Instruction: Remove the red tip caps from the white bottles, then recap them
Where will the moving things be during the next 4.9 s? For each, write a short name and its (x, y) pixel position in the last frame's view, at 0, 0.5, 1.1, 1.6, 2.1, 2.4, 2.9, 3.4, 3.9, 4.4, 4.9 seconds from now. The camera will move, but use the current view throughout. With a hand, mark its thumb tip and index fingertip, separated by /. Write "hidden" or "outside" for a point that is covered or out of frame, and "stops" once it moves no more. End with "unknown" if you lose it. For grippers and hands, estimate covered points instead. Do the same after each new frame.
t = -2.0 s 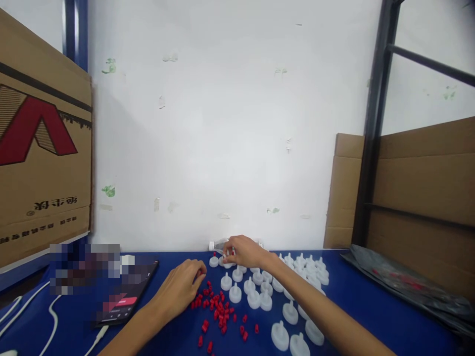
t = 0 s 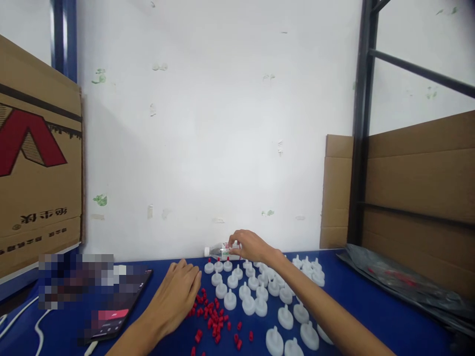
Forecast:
white nozzle lid: (235, 251) (237, 264) hidden hidden hidden hidden hidden hidden hidden hidden hidden
white nozzle lid: (228, 266) (228, 266) (224, 250) (208, 275) (212, 267) (211, 260) (228, 259) (228, 271) hidden hidden hidden
white nozzle lid: (218, 266) (218, 266) (218, 266) (218, 266) (218, 266) (218, 266) (218, 266) (218, 266) (219, 265) (207, 272) hidden
red tip cap: (228, 258) (228, 258) (226, 244) (215, 254) (201, 266) hidden hidden hidden hidden hidden hidden
left hand: (201, 272)/(197, 290) (201, 280)/(198, 293) (193, 259)/(191, 274) (201, 267)/(199, 289) (206, 270)/(201, 283) (202, 259)/(193, 285) (200, 277)/(203, 284) (196, 287)/(196, 297) (197, 270)/(196, 284) (199, 266)/(202, 275) (193, 251)/(187, 273)
right hand: (230, 252)/(231, 248) (234, 262)/(233, 252) (226, 248)/(227, 248) (201, 282)/(201, 275) (204, 288)/(205, 274) (212, 263)/(206, 264) (224, 256)/(226, 254) (222, 258)/(221, 259) (214, 264)/(215, 264) (205, 283)/(200, 269) (213, 263)/(203, 272)

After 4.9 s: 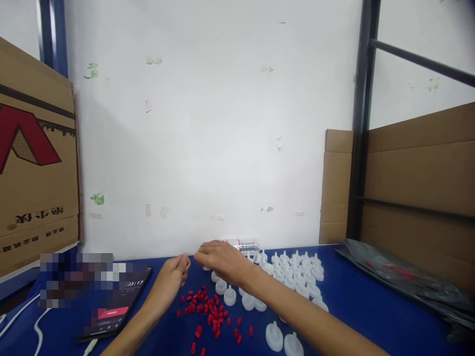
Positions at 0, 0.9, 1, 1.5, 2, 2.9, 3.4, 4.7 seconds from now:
white nozzle lid: (208, 264) (208, 264) (207, 265) (203, 271) (202, 271) (201, 265) (198, 276) (198, 276)
red tip cap: hidden hidden hidden (204, 262) (193, 266) hidden hidden hidden
left hand: (192, 248)/(186, 270) (191, 283)/(193, 288) (193, 284)/(194, 288) (190, 267)/(195, 266) (197, 265)/(200, 273) (190, 252)/(182, 277) (178, 284)/(187, 286) (187, 276)/(193, 289)
right hand: (212, 259)/(202, 269) (209, 258)/(207, 261) (206, 265)/(202, 264) (202, 271)/(208, 282) (200, 282)/(200, 269) (199, 273)/(195, 270) (200, 274)/(196, 265) (202, 281)/(205, 284)

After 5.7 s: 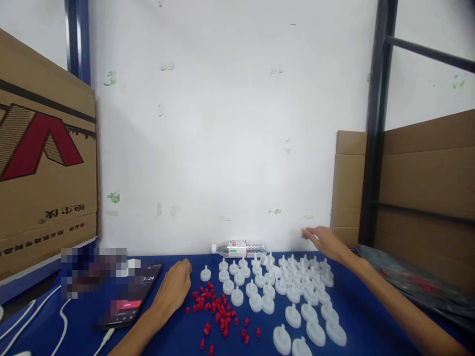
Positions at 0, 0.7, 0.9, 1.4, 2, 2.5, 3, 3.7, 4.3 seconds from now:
white nozzle lid: (206, 275) (206, 275) (206, 275) (206, 275) (206, 275) (206, 273) (216, 266) (229, 264) (229, 264)
white nozzle lid: hidden hidden hidden hidden hidden hidden hidden (277, 323) (278, 301)
left hand: (187, 265)/(191, 276) (190, 267)/(190, 269) (193, 268)/(193, 273) (193, 270)/(193, 272) (198, 266)/(208, 258) (205, 265)/(209, 266) (211, 270)/(216, 266) (251, 328)/(263, 322) (255, 338)/(259, 325)
right hand: (303, 231)/(303, 240) (327, 259)/(322, 258) (326, 258)/(322, 257) (327, 258)/(322, 257) (327, 258)/(322, 258) (326, 258)/(322, 257) (333, 235)/(327, 236) (265, 333)/(261, 316) (274, 299)/(273, 299)

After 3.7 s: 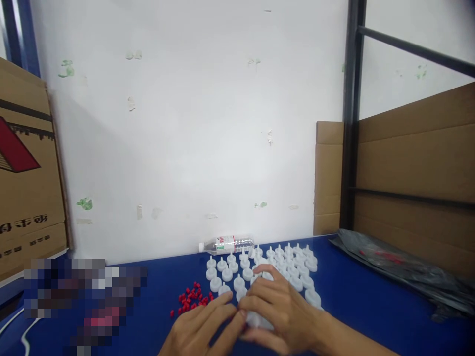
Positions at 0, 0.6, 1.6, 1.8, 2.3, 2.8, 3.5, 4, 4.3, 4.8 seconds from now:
white nozzle lid: (257, 318) (261, 295) (259, 301) (259, 302) (259, 326) (259, 331) (263, 335) (266, 345) hidden hidden
red tip cap: hidden hidden hidden hidden hidden hidden (248, 327) (251, 338) hidden hidden
left hand: (231, 328)/(243, 319) (242, 333)/(244, 321) (231, 324)/(248, 314) (227, 318)/(245, 313) (237, 328)/(247, 328) (242, 324)/(245, 329) (238, 329)/(246, 335) (246, 337)/(246, 337) outside/(257, 320) outside/(266, 338)
right hand: (245, 330)/(242, 313) (256, 293)/(256, 293) (254, 301)/(260, 306) (253, 300)/(259, 305) (249, 321)/(260, 325) (251, 324)/(260, 331) (256, 330)/(260, 334) (245, 350)/(261, 341) (248, 354)/outside outside

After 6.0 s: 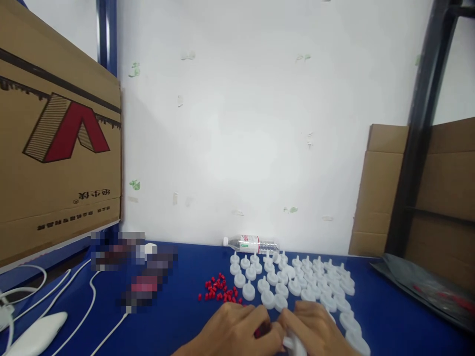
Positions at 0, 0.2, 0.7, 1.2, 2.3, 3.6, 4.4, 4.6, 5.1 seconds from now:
white nozzle lid: (295, 345) (292, 347) (243, 274) (194, 273) hidden (193, 272) stops
white nozzle lid: (268, 299) (268, 299) (268, 299) (268, 299) (266, 296) (276, 307) (276, 315) (277, 317) (267, 318)
left hand: (282, 342)/(274, 333) (279, 340)/(271, 335) (231, 273)/(227, 284) (193, 260)/(196, 261) (223, 267)/(224, 273) (256, 311)/(270, 313) (258, 313)/(262, 321) (258, 311)/(261, 323) (243, 303)/(247, 312)
right hand: outside/(286, 345) (275, 352)/(283, 341) (283, 309)/(271, 297) (278, 305)/(264, 296) (275, 308)/(262, 302) (280, 314)/(275, 318) (286, 335)/(288, 339) (286, 335)/(292, 347) (281, 330)/(279, 334)

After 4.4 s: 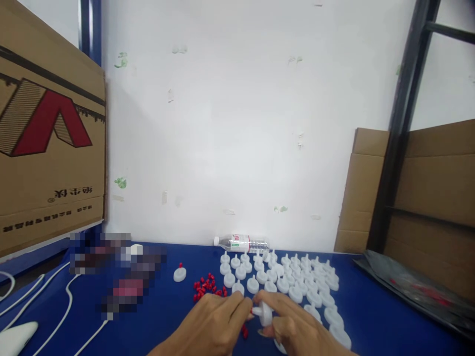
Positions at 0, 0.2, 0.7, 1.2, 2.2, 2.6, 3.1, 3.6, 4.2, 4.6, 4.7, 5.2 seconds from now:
white nozzle lid: (263, 313) (264, 315) (255, 316) hidden hidden hidden hidden (176, 293) stops
white nozzle lid: (268, 301) (268, 301) (268, 301) (268, 301) (268, 301) (272, 305) (273, 308) (263, 291) (264, 301) (265, 316) (266, 315) (265, 321)
red tip cap: hidden (250, 311) hidden hidden hidden hidden hidden (177, 282) stops
left hand: (245, 312)/(249, 319) (245, 310)/(248, 321) (231, 303)/(235, 311) (182, 278)/(177, 284) (192, 275)/(194, 281) (199, 270)/(201, 276) (214, 276)/(221, 280) (239, 295)/(253, 293) (246, 300)/(254, 302) (240, 315)/(248, 328) (242, 315)/(249, 329) (251, 322)/(247, 339)
right hand: (272, 333)/(274, 337) (272, 333)/(278, 344) (268, 327)/(266, 332) (273, 293)/(262, 292) (268, 293)/(281, 315) (270, 289)/(279, 312) (272, 319)/(269, 302) (267, 307)/(257, 286) (263, 319)/(254, 291) (266, 326)/(253, 302) (267, 325)/(253, 302) (267, 336)/(261, 294)

